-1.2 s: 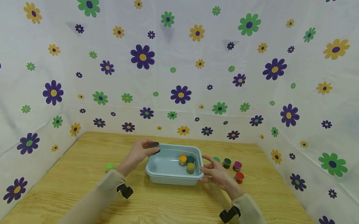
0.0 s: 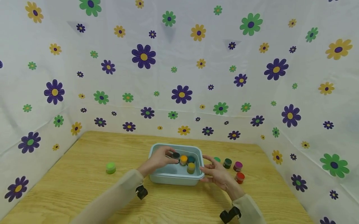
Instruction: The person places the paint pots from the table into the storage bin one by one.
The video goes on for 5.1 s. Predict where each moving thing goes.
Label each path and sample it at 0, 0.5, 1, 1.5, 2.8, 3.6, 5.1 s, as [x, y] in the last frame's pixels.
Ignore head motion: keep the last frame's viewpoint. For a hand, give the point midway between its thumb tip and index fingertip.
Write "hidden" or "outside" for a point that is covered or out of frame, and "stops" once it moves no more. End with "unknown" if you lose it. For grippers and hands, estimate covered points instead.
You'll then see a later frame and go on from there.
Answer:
black paint pot: [176, 157] [179, 163] [179, 164] [180, 165] [184, 166] stops
left hand: [179, 156] [182, 162] [183, 164] [182, 165] [183, 164] [180, 156] [135, 147]

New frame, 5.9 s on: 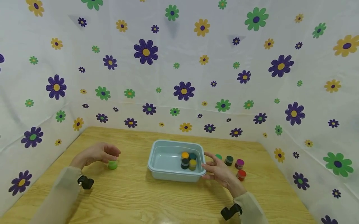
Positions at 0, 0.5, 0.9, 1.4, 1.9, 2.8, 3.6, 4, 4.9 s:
lime green paint pot: [113, 164] [113, 163] [114, 163] [118, 161] [126, 155] [139, 145] [150, 141] [159, 140] [172, 148]
left hand: [122, 154] [119, 161] [119, 162] [123, 160] [130, 153] [144, 143] [154, 139] [163, 139] [177, 148]

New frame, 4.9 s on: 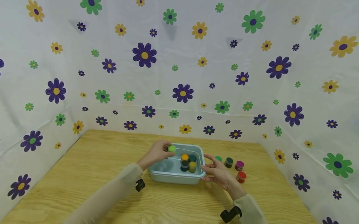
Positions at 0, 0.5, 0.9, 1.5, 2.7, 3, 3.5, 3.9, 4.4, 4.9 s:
lime green paint pot: [172, 151] [175, 155] [175, 156] [176, 159] stops
left hand: [176, 150] [178, 156] [178, 157] [178, 159] [178, 153] [178, 149] [169, 145] [161, 150] [154, 154] [155, 154]
right hand: [203, 158] [203, 158] [203, 158] [203, 158] [203, 158] [206, 159] [217, 157] [223, 161] [222, 168] [219, 172]

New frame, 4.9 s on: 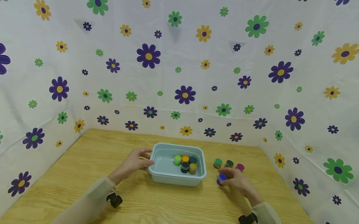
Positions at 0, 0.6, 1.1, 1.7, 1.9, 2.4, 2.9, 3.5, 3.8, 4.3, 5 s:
blue paint pot: [222, 179] [219, 176] [214, 168] [199, 161] [194, 160] [186, 160] [178, 162] [178, 164] [177, 165] stops
right hand: [219, 175] [217, 173] [212, 165] [198, 157] [193, 157] [184, 156] [178, 159] stops

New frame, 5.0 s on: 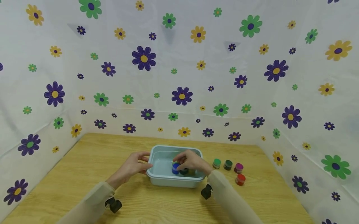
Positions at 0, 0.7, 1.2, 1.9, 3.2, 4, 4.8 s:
emerald green paint pot: [217, 164] [217, 164] [217, 164] [217, 164] [213, 166] [209, 152] [186, 156]
right hand: [176, 163] [191, 155] [204, 151] [214, 156] [210, 162] [206, 150] [183, 153]

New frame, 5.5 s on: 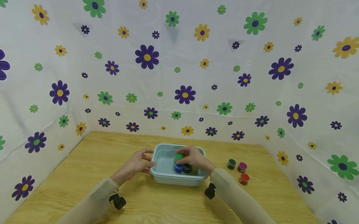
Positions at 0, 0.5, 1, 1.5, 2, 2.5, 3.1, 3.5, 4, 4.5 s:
emerald green paint pot: [178, 159] [173, 160] stops
right hand: [177, 156] [172, 157] [171, 159] [173, 160] [173, 158] [174, 157] [181, 152] [190, 150] [204, 147] [219, 151]

